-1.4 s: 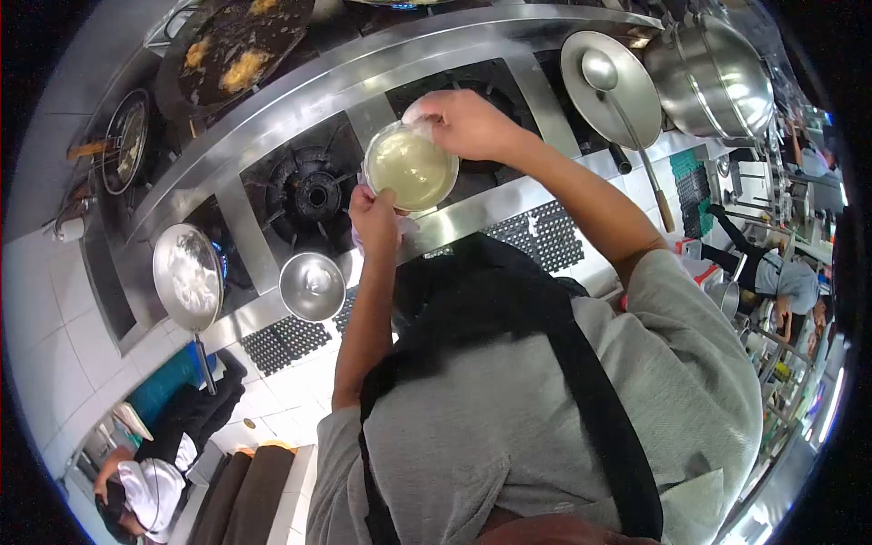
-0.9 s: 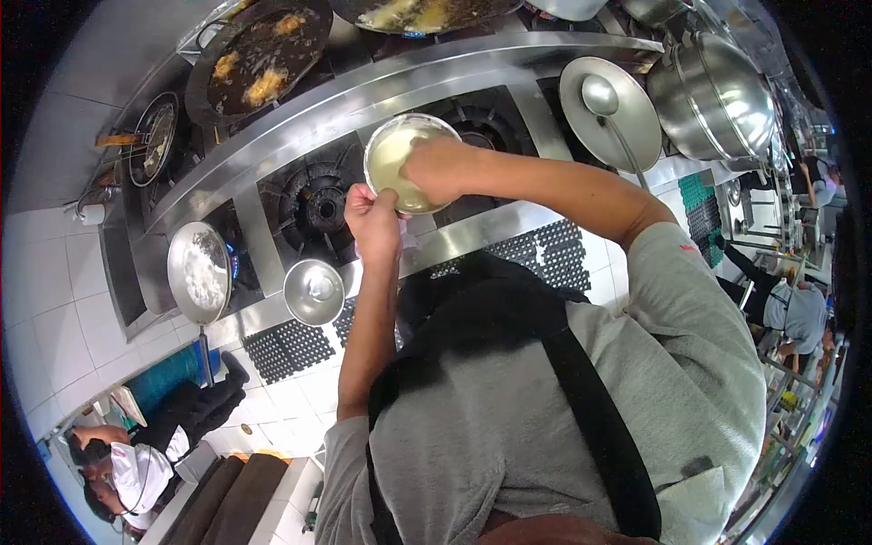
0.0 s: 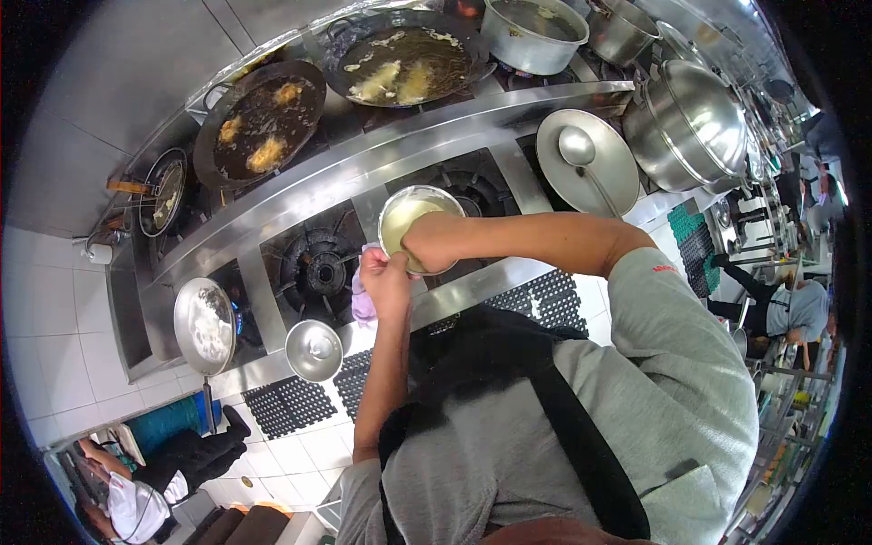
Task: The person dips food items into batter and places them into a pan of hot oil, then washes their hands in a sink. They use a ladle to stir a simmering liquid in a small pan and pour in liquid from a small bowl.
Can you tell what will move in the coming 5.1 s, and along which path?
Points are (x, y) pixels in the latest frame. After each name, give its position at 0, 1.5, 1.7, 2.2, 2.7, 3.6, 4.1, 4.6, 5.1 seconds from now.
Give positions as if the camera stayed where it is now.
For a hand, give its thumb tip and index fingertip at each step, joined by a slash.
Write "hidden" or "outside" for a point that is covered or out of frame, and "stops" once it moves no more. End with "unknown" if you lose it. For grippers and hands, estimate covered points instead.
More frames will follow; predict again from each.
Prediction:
metal bowl of batter: (418, 228) (434, 187) (439, 172) (444, 148) (430, 115) (415, 236) (411, 243) (403, 256) (392, 252)
battered shrimp: hidden (427, 164) (444, 152) (441, 115) (434, 32) (444, 79) stops
left hand: (401, 253)/(389, 257) (412, 199)/(401, 203) (417, 186)/(405, 187) (421, 165)/(407, 166) (408, 131)/(396, 133) (395, 257)/(384, 260) (392, 262)/(383, 266) (389, 273)/(387, 274) (220, 202)/(218, 209)
right hand: (423, 265)/(425, 252) (449, 168)/(443, 165) (457, 127)/(450, 126) (458, 81)/(445, 79) outside (449, 76)/(449, 74) (449, 82)/(453, 79) (418, 241)/(416, 239) (394, 268)/(391, 260)

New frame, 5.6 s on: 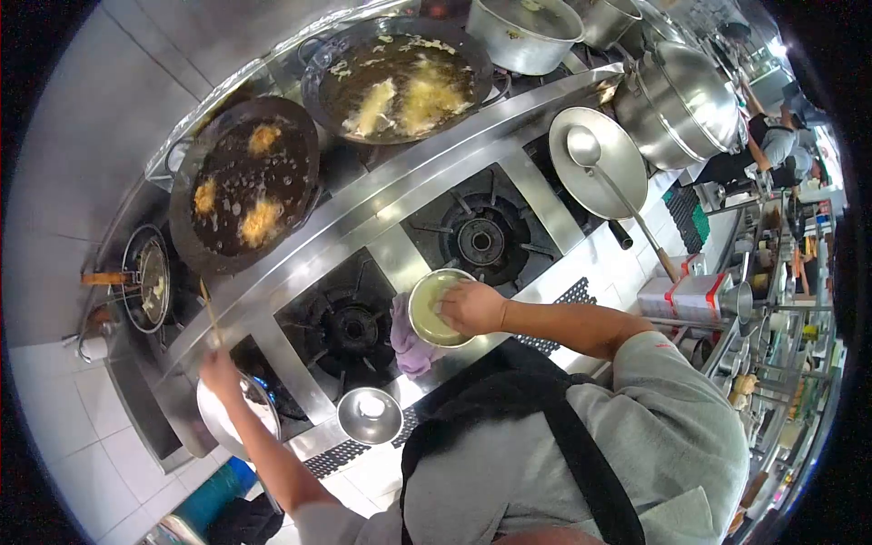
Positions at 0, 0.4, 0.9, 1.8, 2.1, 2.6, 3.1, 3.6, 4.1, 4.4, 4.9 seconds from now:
metal bowl of batter: (441, 307) (444, 306) (453, 302) stops
wooden chopsticks: (210, 312) (275, 185) (444, 101) (447, 88) (445, 92) (496, 55) (460, 59) (481, 54) (504, 50) (492, 50) (476, 50)
left hand: (220, 346)/(223, 353) (252, 278)/(246, 272) (438, 106)/(421, 105) (426, 108)/(410, 109) (429, 101)/(415, 100) (469, 31)/(461, 31) (438, 40)/(427, 37) (467, 81)/(454, 78) (484, 33)/(472, 31) (478, 51)/(471, 47) (457, 44)/(447, 44)
right hand: (450, 320)/(442, 308) (453, 319)/(448, 312) (462, 317)/(458, 310) stops

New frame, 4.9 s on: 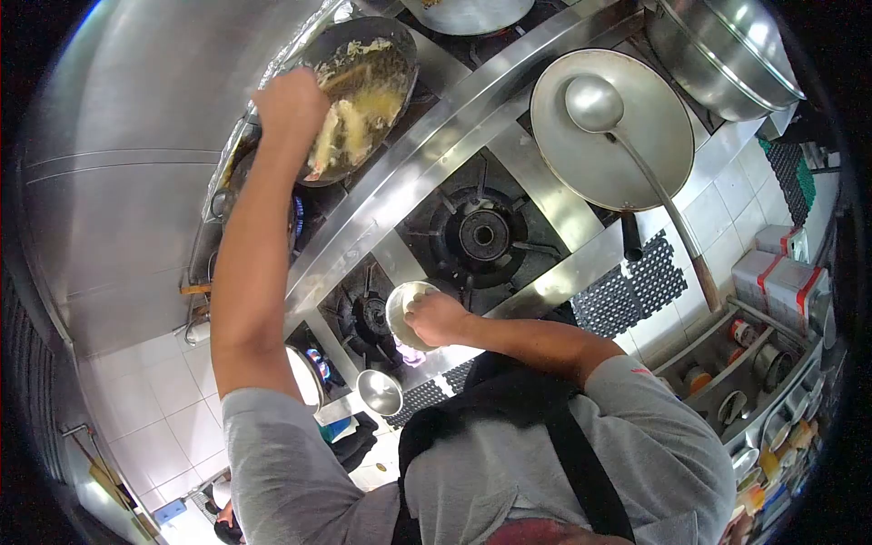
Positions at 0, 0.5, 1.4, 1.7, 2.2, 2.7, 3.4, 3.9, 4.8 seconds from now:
metal bowl of batter: (414, 315) (413, 316) (413, 317) (412, 316) (412, 318) (406, 323) (408, 319) (367, 304) (319, 241)
wooden chopsticks: (343, 76) (341, 88) (337, 110) (354, 113) (292, 141) (355, 295) (392, 267) stops
left hand: (309, 93)/(308, 93) (307, 143)/(303, 141) (305, 127)/(306, 125) (319, 132)/(319, 128) (268, 203)/(268, 204) (351, 345)/(352, 343) (401, 330)/(396, 327) (362, 322)/(358, 332) (315, 267)/(309, 271)
right hand: (421, 328)/(420, 322) (420, 329)/(419, 323) (421, 329)/(421, 324) (420, 328)/(420, 323) (420, 331)/(419, 324) (412, 332)/(414, 325) (413, 333)/(416, 326) (380, 312)/(354, 291) (261, 143)/(255, 138)

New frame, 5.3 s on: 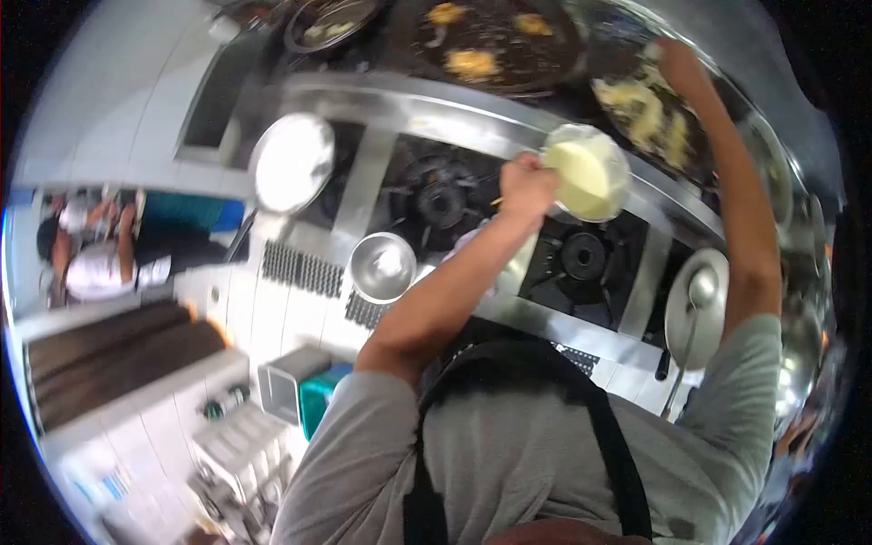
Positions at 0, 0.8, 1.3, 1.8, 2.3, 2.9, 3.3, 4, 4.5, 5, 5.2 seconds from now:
metal bowl of batter: (585, 173) (637, 167) (643, 173) (622, 160) (612, 164) (634, 168) (639, 170) (620, 183) (592, 203) (579, 206) (561, 208)
left hand: (555, 175)/(547, 173) (613, 162)/(605, 154) (625, 167)/(617, 156) (598, 162)/(586, 150) (586, 164)/(576, 157) (616, 167)/(607, 158) (615, 171)/(606, 157) (593, 185)/(583, 178) (562, 207)/(553, 199) (545, 210)/(535, 201) (523, 212)/(520, 202)
right hand: (659, 60)/(654, 43) (708, 105)/(704, 94) (655, 179)/(643, 156) (700, 101)/(692, 84) (694, 97)/(691, 92) (641, 179)/(634, 163) (716, 132)/(707, 114) (738, 104)/(739, 98) (705, 93)/(711, 96) (647, 75)/(652, 77) (639, 75)/(645, 75)

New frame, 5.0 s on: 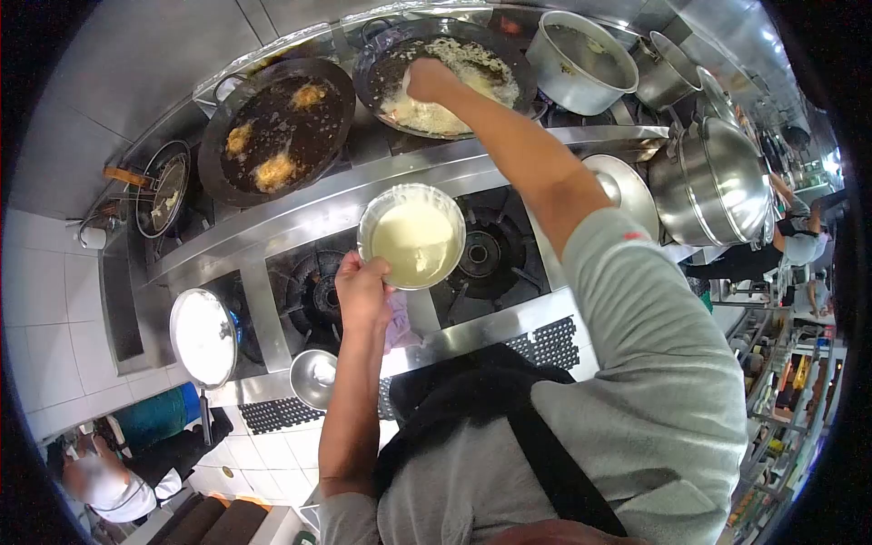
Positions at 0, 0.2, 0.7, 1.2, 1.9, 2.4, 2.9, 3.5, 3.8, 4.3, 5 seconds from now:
metal bowl of batter: (411, 237) (398, 251) (373, 406) (427, 502) hidden hidden hidden hidden hidden hidden hidden
left hand: (386, 263)/(372, 262) (370, 277)/(362, 272) (360, 430)/(344, 414) (443, 502)/(442, 503) (445, 512)/(437, 510) (296, 513)/(301, 507) (183, 451)/(189, 446) (132, 386)/(139, 384) (112, 340)/(117, 339) (110, 242)/(117, 241) (105, 230)/(104, 231)
right hand: (411, 71)/(419, 67) (404, 78)/(412, 72) (457, 60)/(465, 62) (247, 484)/(288, 488) outside (178, 519)/(188, 529) (120, 429)/(123, 442) (89, 347)/(88, 361) (93, 318)/(90, 329) (94, 278)/(89, 285) (107, 247)/(109, 248)

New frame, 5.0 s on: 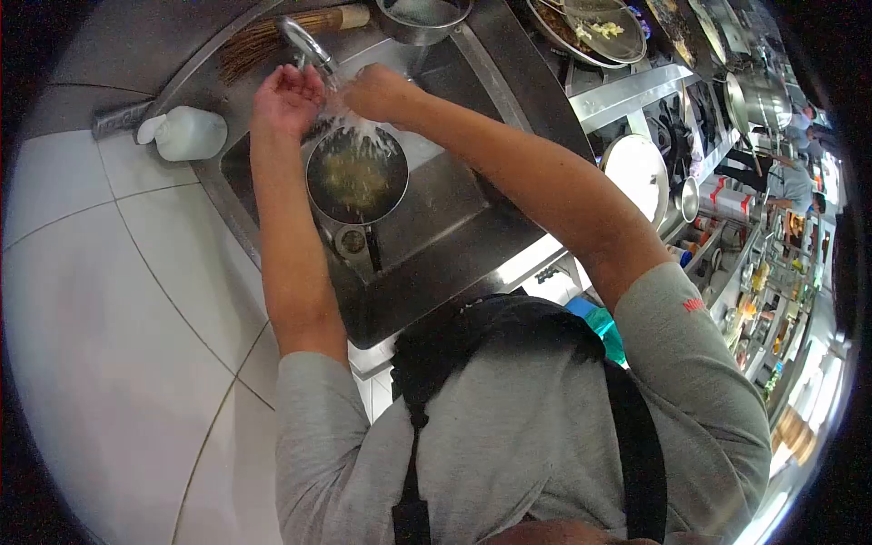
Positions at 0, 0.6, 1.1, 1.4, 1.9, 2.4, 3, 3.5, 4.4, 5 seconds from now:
small empty steel bowl: (688, 199) (688, 199) (688, 199) (688, 199) (688, 199) (688, 199) (684, 198) (712, 235) (739, 201) (739, 182)
purple cloth: (697, 158) (697, 158) (697, 158) (697, 158) (697, 158) (697, 158) (697, 158) (697, 158) (734, 194) (746, 180)
left hand: (279, 75)/(284, 73) (342, 95)/(335, 94) (297, 69)/(305, 71) (344, 72)/(309, 52) (643, 294)/(631, 274) (684, 306)/(674, 295) (678, 213)/(675, 213) (707, 234)/(702, 231) (741, 196)/(732, 195) (738, 172)/(734, 166)
right hand: (336, 93)/(330, 101) (346, 77)/(326, 92) (315, 138)/(316, 130) (489, 199)/(488, 201) (665, 370)/(665, 376) (596, 401)/(593, 400) (658, 367)/(654, 366) (716, 231)/(718, 219) (738, 212)/(736, 203) (753, 181)/(753, 178)

